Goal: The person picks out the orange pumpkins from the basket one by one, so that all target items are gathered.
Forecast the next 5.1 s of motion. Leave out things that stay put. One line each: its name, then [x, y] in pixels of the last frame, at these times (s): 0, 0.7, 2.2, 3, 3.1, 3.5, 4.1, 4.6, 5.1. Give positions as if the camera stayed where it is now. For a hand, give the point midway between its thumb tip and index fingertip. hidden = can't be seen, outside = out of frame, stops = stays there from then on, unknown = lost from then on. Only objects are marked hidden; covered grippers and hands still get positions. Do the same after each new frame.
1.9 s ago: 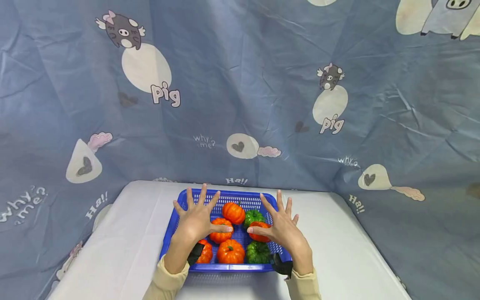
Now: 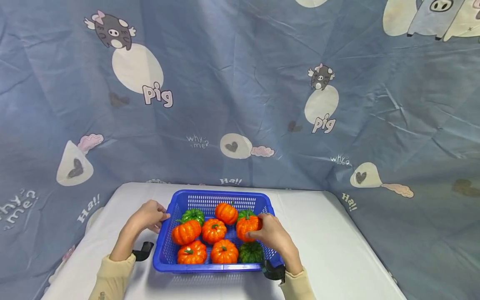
orange toy pumpkin: [248, 227] [285, 210] [298, 218] stops
right hand: [246, 228] [285, 209] [298, 218] [298, 206] [295, 204] [276, 203] [238, 221] [225, 239] [220, 248]

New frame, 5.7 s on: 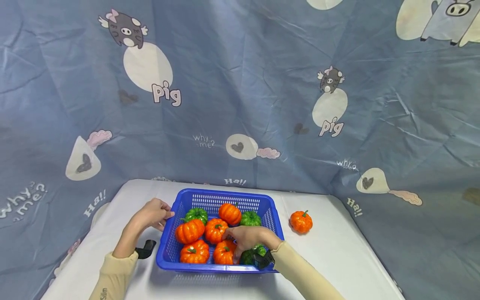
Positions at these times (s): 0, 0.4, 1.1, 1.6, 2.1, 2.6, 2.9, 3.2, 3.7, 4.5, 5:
orange toy pumpkin: [226, 253] [226, 254] [237, 239] [271, 223] [316, 214] [330, 220] [326, 225] [324, 228] stops
right hand: [223, 251] [224, 252] [234, 235] [270, 221] [313, 214] [329, 221] [325, 225] [323, 229] [323, 229] [312, 210] [264, 203]

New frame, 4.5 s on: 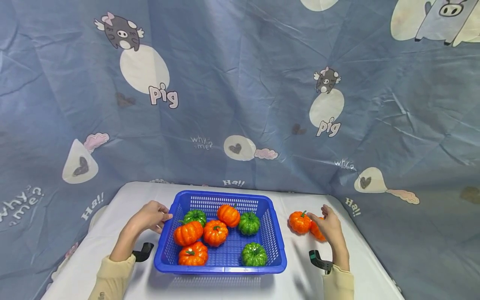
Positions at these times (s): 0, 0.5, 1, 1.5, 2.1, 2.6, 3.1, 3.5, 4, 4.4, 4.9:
orange toy pumpkin: [229, 216] [229, 216] [229, 216] [223, 217] [225, 217] [259, 210] [316, 209] [348, 225] [347, 236] stops
right hand: [310, 211] [262, 203] [232, 215] [223, 214] [221, 217] [255, 208] [313, 208] [346, 224] [344, 236] [343, 236] [333, 218]

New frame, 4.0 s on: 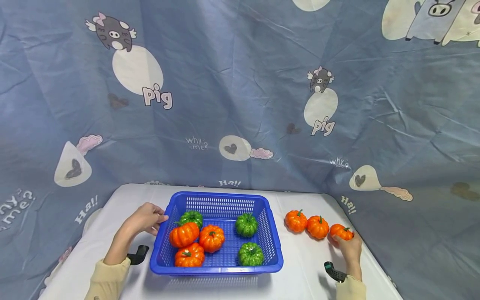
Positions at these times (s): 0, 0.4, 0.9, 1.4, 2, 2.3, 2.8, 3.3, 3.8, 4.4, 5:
orange toy pumpkin: [211, 238] [211, 238] [211, 238] [211, 238] [211, 238] [211, 239] [213, 234] [245, 217] [303, 221] [308, 239] [306, 241]
right hand: [340, 234] [338, 235] [329, 216] [275, 205] [215, 222] [208, 236] [212, 233] [243, 215] [300, 222] [306, 240] [304, 225]

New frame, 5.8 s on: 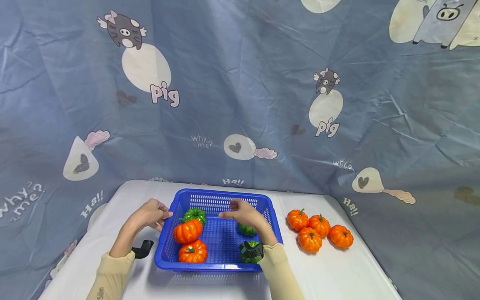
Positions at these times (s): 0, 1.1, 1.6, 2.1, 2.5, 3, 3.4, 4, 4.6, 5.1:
orange toy pumpkin: [188, 231] [187, 232] [214, 217] [291, 219] [335, 238] [333, 247] stops
right hand: [221, 209] [186, 232] [212, 215] [287, 219] [332, 239] [329, 245] [287, 222] [213, 225] [190, 247] [192, 250]

